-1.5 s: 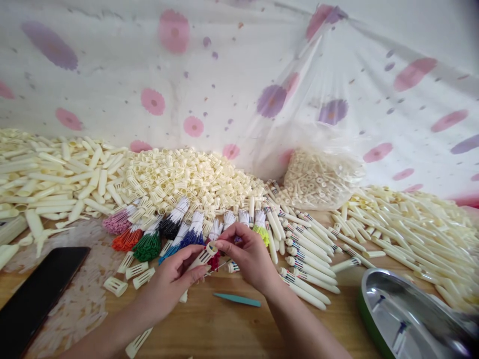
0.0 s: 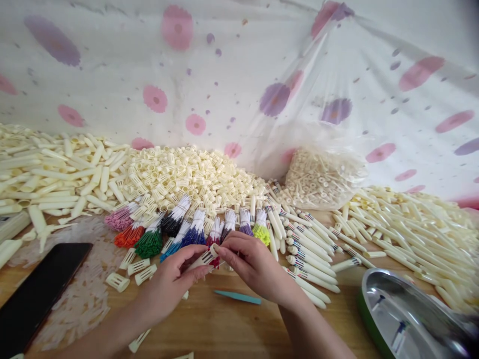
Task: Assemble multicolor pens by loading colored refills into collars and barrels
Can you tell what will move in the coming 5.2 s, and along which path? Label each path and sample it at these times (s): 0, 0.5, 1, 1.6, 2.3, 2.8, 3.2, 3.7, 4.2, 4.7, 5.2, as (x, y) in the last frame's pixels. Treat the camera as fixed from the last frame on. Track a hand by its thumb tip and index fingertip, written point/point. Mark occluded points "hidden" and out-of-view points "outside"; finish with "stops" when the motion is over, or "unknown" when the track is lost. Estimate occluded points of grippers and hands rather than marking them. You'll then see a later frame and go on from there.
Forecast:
cream pen barrel with colored refills: (200, 263) (199, 267) (199, 265) (194, 277) (199, 273) (196, 267) stops
left hand: (208, 264)/(211, 252) (211, 265)/(213, 255) (211, 264)/(215, 256) (214, 263)/(216, 261) (209, 280)/(204, 273) (203, 273)/(204, 267) (202, 272)/(205, 265) (201, 275)/(205, 266) (202, 274)/(204, 264) (201, 277)/(204, 268) (202, 278)/(205, 268)
right hand: (218, 251)/(220, 270) (219, 261)/(214, 257) (214, 259)/(215, 258) (215, 257)/(216, 254) (231, 259)/(242, 268) (239, 275)/(233, 276) (227, 275)/(213, 273) (227, 277)/(208, 278) (233, 276)/(212, 277) (227, 277)/(208, 281) (234, 280)/(208, 275)

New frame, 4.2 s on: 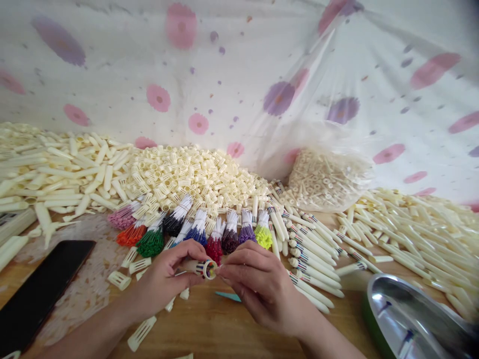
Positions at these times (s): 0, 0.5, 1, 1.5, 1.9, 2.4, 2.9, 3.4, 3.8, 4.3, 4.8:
cream pen barrel with colored refills: (196, 267) (197, 269) (196, 269) (199, 273) (201, 271) (193, 268) (196, 271) (192, 258) (195, 267) (191, 265) (155, 264)
teal tweezers: (230, 296) (230, 296) (230, 296) (230, 296) (230, 296) (230, 296) (230, 296) (230, 296) (230, 296) (194, 280) (171, 270)
left hand: (202, 275)/(205, 265) (202, 278)/(205, 268) (203, 279)/(205, 268) (207, 287)/(208, 274) (213, 276)/(214, 262) (210, 261)/(208, 252) (212, 266)/(209, 255) (206, 262)/(197, 251) (200, 269)/(188, 263) (198, 270)/(188, 264) (165, 269)/(154, 263)
right hand: (233, 278)/(212, 279) (227, 279)/(208, 283) (235, 282)/(209, 277) (230, 288)/(212, 288) (228, 269)/(221, 268) (211, 256)/(217, 255) (215, 265)/(219, 259) (219, 257)/(219, 260) (228, 252)/(227, 259) (205, 293)/(198, 276) (179, 271)/(172, 265)

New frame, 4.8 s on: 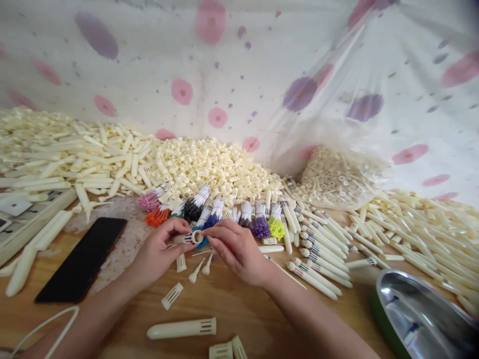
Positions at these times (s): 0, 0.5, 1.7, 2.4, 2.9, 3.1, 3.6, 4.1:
cream pen barrel with colored refills: (187, 238) (158, 236) (146, 240) (137, 231) (138, 223) (131, 219) (96, 215) (106, 222)
empty cream slotted pen barrel: (182, 328) (182, 328) (182, 328) (187, 319) (205, 250) (198, 265) (186, 260) (192, 258)
teal tweezers: (202, 243) hidden hidden (252, 279) (251, 267) stops
left hand: (194, 244)/(185, 238) (166, 244)/(154, 238) (154, 240)/(142, 236) (151, 232)/(134, 230) (145, 224)/(130, 222) (140, 220)/(126, 217) (99, 203)/(95, 203) (115, 212)/(110, 210)
right hand: (210, 244)/(202, 240) (195, 273)/(192, 270) (188, 261)/(190, 257) (208, 342)/(188, 328) (208, 259)/(207, 259) (199, 268)/(200, 272) (191, 256)/(199, 269) (170, 231)/(180, 247)

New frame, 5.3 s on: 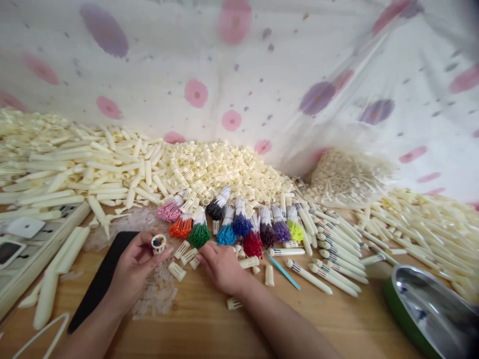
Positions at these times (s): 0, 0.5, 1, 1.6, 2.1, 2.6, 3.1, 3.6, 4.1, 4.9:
cream pen barrel with colored refills: (157, 245) (167, 254) (162, 256) (167, 255) (173, 266) (185, 262) (188, 266) (187, 268) (190, 267) (198, 257)
cream pen cap with stem: hidden hidden hidden hidden (236, 254) (226, 250) (216, 262) (207, 262) (205, 257) (220, 242)
left hand: (169, 251)/(155, 247) (176, 260)/(163, 259) (173, 260)/(157, 259) (176, 261)/(165, 252) (183, 265)/(174, 255) (189, 269)/(189, 257) (189, 270)/(189, 262) (192, 271)/(192, 266) (190, 268)/(195, 264) (193, 262)/(196, 254)
right hand: (197, 255)/(203, 262) (192, 259)/(204, 264) (201, 245)/(206, 253) (237, 239)/(239, 246) (242, 249)/(238, 254) (232, 255)/(233, 251) (217, 270)/(216, 261) (205, 258)/(216, 265) (205, 247)/(214, 263) (218, 231)/(225, 253)

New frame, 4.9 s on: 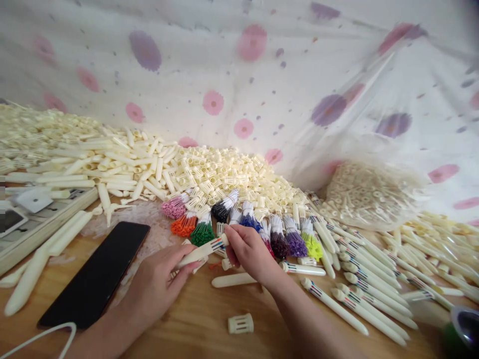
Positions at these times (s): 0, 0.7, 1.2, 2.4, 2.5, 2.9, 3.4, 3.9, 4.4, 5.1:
cream pen barrel with colored refills: (199, 253) (204, 266) (206, 264) (215, 263) (215, 266) (216, 266) (206, 262) (208, 260) stops
cream pen cap with stem: (225, 239) (226, 239) (218, 227) (228, 235) (229, 238) (229, 238) (219, 228) (219, 227) (218, 226) (215, 224)
left hand: (192, 259)/(197, 252) (213, 271)/(205, 279) (212, 263)/(220, 262) (216, 266)/(221, 275) (216, 267)/(222, 274) (215, 266)/(221, 276) (212, 261)/(215, 278) (212, 259)/(215, 266) (209, 258)/(213, 266) (208, 255)/(208, 275)
right hand: (224, 225)/(230, 251) (225, 221)/(236, 247) (215, 229)/(200, 239) (229, 221)/(214, 238) (227, 224)/(215, 239) (228, 224)/(215, 237) (214, 237)/(212, 220) (223, 222)/(201, 226) (219, 231)/(200, 228) (213, 235)/(207, 216)

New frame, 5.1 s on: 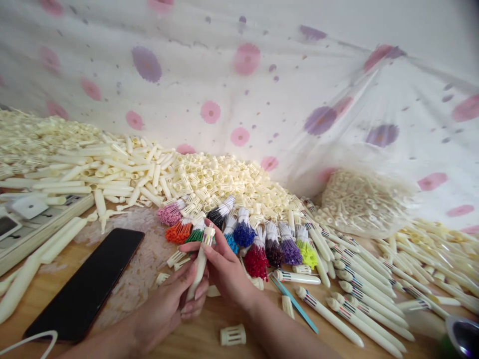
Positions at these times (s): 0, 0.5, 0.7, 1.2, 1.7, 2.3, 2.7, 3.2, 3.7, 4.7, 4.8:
cream pen barrel with colored refills: (199, 266) (199, 268) (198, 270) (196, 268) (197, 271) (197, 274) (204, 270) (200, 271) (207, 297) (196, 271) (196, 271)
cream pen cap with stem: (210, 231) (210, 232) (209, 231) (206, 230) (205, 234) (205, 233) (216, 240) (216, 237) (234, 297) (210, 242) (211, 243)
left hand: (201, 263)/(200, 284) (200, 262)/(206, 277) (204, 267)/(207, 275) (202, 268)/(207, 262) (202, 271)/(208, 256) (203, 272)/(209, 257) (209, 275)/(208, 257) (204, 266)/(204, 289) (206, 299)/(209, 302) (203, 275)/(199, 284) (204, 275)/(199, 286)
right hand: (206, 243)/(202, 224) (207, 241)/(192, 236) (205, 247)/(199, 223) (202, 255)/(210, 217) (204, 251)/(205, 220) (202, 254)/(204, 220) (220, 228)/(205, 229) (218, 227)/(208, 236) (222, 234)/(199, 225) (213, 263)/(203, 229) (213, 263)/(204, 230)

